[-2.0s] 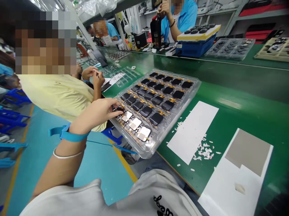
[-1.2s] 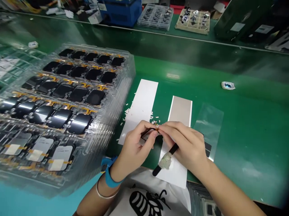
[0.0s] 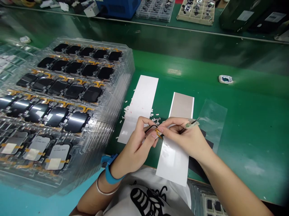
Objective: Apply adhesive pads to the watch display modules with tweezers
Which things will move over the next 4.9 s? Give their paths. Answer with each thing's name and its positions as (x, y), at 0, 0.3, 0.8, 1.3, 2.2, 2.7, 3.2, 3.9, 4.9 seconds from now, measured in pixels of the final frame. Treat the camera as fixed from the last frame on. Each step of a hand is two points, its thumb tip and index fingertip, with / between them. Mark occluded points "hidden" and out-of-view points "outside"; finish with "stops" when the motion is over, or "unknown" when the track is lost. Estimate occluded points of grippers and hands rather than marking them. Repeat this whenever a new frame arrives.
black tweezers with taped handle: (186, 127) (187, 136) (235, 131) (221, 141) (236, 165) (231, 162) (227, 158) (233, 165) (230, 164)
watch display module: (152, 131) (153, 133) (154, 132) (176, 145) (177, 143) (179, 143) (178, 142) (173, 142) (175, 143)
small beige adhesive pad: (180, 142) (180, 142) (180, 142) (181, 142) (179, 141) (179, 142) (178, 140) (174, 141) (175, 142)
left hand: (154, 130)/(154, 129) (156, 130)/(154, 129) (158, 132)/(155, 129) (178, 148)/(180, 146) (177, 137)/(179, 140) (178, 137)/(180, 139) (181, 140)/(180, 138) (179, 144)/(175, 136) (180, 145)/(176, 138)
right hand: (157, 127)/(159, 131) (160, 130)/(160, 134) (208, 127)/(190, 134) (202, 138)/(207, 140) (215, 152)/(226, 158) (216, 149)/(221, 155) (215, 146)/(217, 151) (215, 152)/(222, 156) (212, 154)/(220, 158)

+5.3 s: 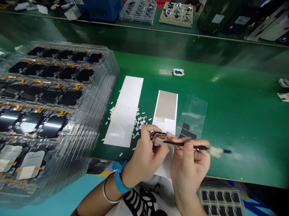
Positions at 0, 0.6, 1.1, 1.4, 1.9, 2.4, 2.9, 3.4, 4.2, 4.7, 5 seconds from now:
black tweezers with taped handle: (198, 147) (197, 144) (195, 143) (201, 147) (228, 125) (226, 124) (225, 125) (228, 125) (244, 128) (234, 160) (232, 161)
watch display module: (158, 138) (159, 137) (158, 136) (153, 134) (170, 143) (177, 147) (177, 147) (176, 147) (173, 149) (169, 139) (171, 137)
small beige adhesive pad: (159, 142) (161, 138) (161, 138) (156, 135) hidden hidden hidden hidden hidden hidden hidden
left hand: (163, 142)/(160, 133) (160, 134)/(162, 135) (160, 134)/(163, 136) (152, 127)/(153, 131) (172, 142)/(173, 145) (180, 149)/(183, 150) (180, 150)/(182, 151) (180, 148)/(189, 144) (178, 147)/(186, 141) (172, 141)/(179, 120) (173, 141)/(180, 121)
right hand: (186, 140)/(189, 144) (186, 136)/(187, 141) (185, 135)/(186, 140) (194, 138)/(195, 143) (207, 121)/(211, 123) (206, 122)/(211, 123) (207, 122)/(210, 124) (209, 122)/(212, 124) (217, 124)/(225, 126) (194, 147)/(208, 149) (194, 146)/(208, 150)

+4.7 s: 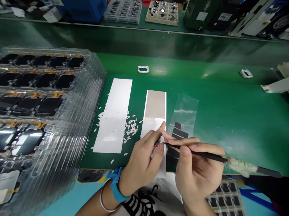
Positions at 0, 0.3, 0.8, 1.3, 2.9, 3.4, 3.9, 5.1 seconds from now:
black tweezers with taped handle: (217, 158) (216, 159) (214, 158) (214, 160) hidden hidden (185, 152) (148, 117)
watch display module: (158, 140) (160, 139) (160, 139) (160, 140) outside stops
watch display module: hidden hidden hidden hidden hidden outside (69, 213) (123, 131)

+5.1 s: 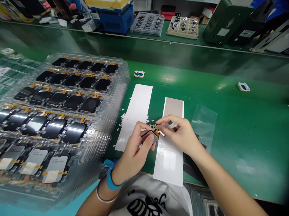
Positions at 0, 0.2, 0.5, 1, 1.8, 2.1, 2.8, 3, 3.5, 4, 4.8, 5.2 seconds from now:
black tweezers with taped handle: (171, 124) (176, 127) (177, 130) (175, 134) (202, 122) (244, 138) (189, 155) (185, 155) (204, 148) stops
watch display module: (150, 135) (150, 136) (149, 135) (149, 135) (174, 144) (167, 136) (165, 138) (166, 138) (167, 143) (168, 143) (168, 140) (168, 140)
small beige adhesive pad: hidden hidden hidden hidden (170, 125) (187, 123) (190, 119) (188, 126) (173, 126) (170, 128) (169, 130) hidden
left hand: (152, 133)/(152, 134) (154, 133)/(151, 134) (153, 133)/(151, 133) (154, 133)/(152, 133) (174, 146)/(177, 141) (169, 136)/(169, 137) (164, 134)/(167, 134) (165, 134)/(167, 136) (167, 142)/(168, 142) (169, 141)/(168, 144) (172, 141)/(171, 140) (172, 141)/(171, 140)
right hand: (158, 125)/(157, 127) (155, 131)/(156, 138) (155, 131)/(156, 137) (160, 131)/(159, 135) (184, 120)/(185, 122) (201, 130)/(200, 129) (176, 147)/(173, 148) (180, 152)/(169, 148) (180, 138)/(175, 142) (176, 145)/(174, 146) (174, 140)/(177, 147) (174, 140)/(175, 145)

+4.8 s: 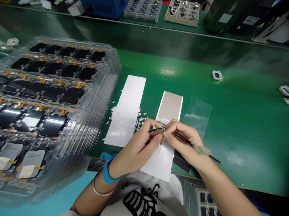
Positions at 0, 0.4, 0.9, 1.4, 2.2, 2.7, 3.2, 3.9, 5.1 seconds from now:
black tweezers with taped handle: (192, 144) (194, 143) (193, 142) (191, 142) (211, 140) (208, 152) (207, 150) (210, 153) (227, 128)
watch display module: (156, 133) (156, 133) (156, 134) (155, 135) (161, 134) (160, 134) (160, 133) (155, 134) (184, 143)
small beige adhesive pad: (159, 123) hidden hidden hidden (164, 132) (163, 132) (162, 132) (159, 134) hidden
left hand: (161, 133)/(161, 133) (162, 134)/(161, 133) (162, 135)/(161, 133) (161, 135)/(161, 133) (159, 130)/(161, 130) (158, 128)/(161, 129) (157, 127)/(161, 129) (162, 128)/(157, 128) (177, 152)/(190, 148)
right hand: (164, 133)/(167, 140) (164, 132)/(165, 138) (163, 133)/(164, 139) (162, 132)/(162, 138) (189, 136)/(198, 135) (185, 141)/(195, 144) (185, 140)/(195, 143) (190, 143)/(201, 146) (207, 125)/(208, 126)

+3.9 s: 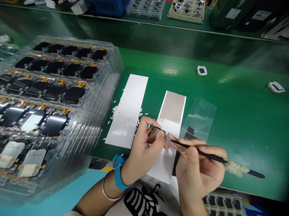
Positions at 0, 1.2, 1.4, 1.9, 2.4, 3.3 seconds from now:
black tweezers with taped handle: (214, 157) (233, 130) (232, 130) (254, 134) (232, 134) (270, 192)
watch display module: (157, 135) (187, 145) (190, 146) (176, 140) (185, 146) (179, 140)
clear film with black adhesive strips: (197, 128) (194, 133) (193, 133) (197, 136) (194, 137) (198, 137)
left hand: (164, 129)/(158, 129) (179, 154)/(193, 150) (181, 154)/(192, 150) (184, 142)/(188, 142) (185, 148)/(188, 148) (179, 144)/(190, 118)
right hand: (193, 146)/(205, 150) (211, 127)/(212, 128) (210, 127)/(212, 128) (222, 128)/(228, 129) (211, 131)/(215, 132) (210, 160)/(235, 167)

